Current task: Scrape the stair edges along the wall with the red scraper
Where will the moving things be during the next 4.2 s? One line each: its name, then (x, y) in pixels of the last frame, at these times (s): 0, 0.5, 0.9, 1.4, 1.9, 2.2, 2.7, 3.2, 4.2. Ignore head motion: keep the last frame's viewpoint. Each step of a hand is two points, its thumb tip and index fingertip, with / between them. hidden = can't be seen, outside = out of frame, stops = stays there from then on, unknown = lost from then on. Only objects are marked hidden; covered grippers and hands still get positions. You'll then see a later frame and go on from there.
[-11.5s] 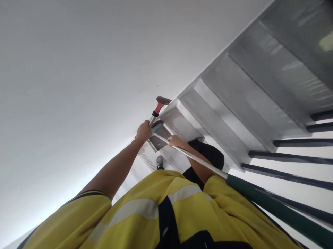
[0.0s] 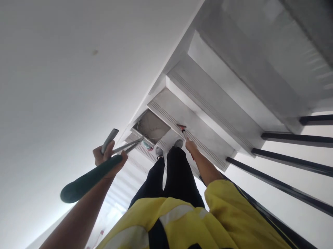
red scraper with metal handle: (186, 138) (183, 133) (170, 118) (170, 116) (169, 117) (167, 113) (166, 116) (166, 116) (166, 109)
right hand: (187, 141)/(188, 136) (184, 139)/(184, 133) (172, 123)/(172, 118) (173, 124)/(173, 118) (172, 123)/(171, 118) (170, 120)/(170, 115) (170, 122)/(169, 116) (171, 125)/(171, 118) (171, 113)/(169, 108)

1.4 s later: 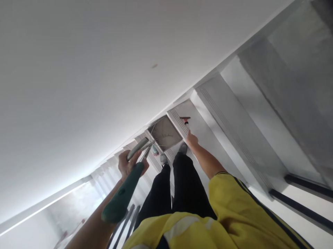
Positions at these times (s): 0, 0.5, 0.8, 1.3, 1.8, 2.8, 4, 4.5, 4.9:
red scraper with metal handle: (188, 129) (187, 129) (186, 125) (184, 128) (184, 128) (186, 121) (189, 115) (177, 114) (177, 116)
long-handled metal dustpan: (165, 133) (165, 135) (165, 134) (162, 136) (162, 135) (161, 135) (161, 129) (158, 130) (156, 131)
right hand: (190, 138)/(191, 131) (189, 137)/(189, 131) (188, 133)/(188, 128) (187, 135)/(187, 129) (187, 138)/(188, 131) (190, 126)/(188, 121) (194, 118)/(191, 114) (183, 121)/(181, 121) unknown

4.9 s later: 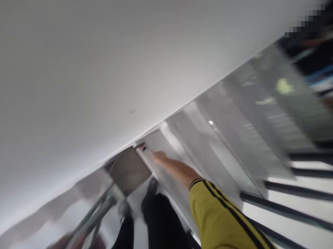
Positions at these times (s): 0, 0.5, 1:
long-handled metal dustpan: (112, 179) (102, 185) (102, 187)

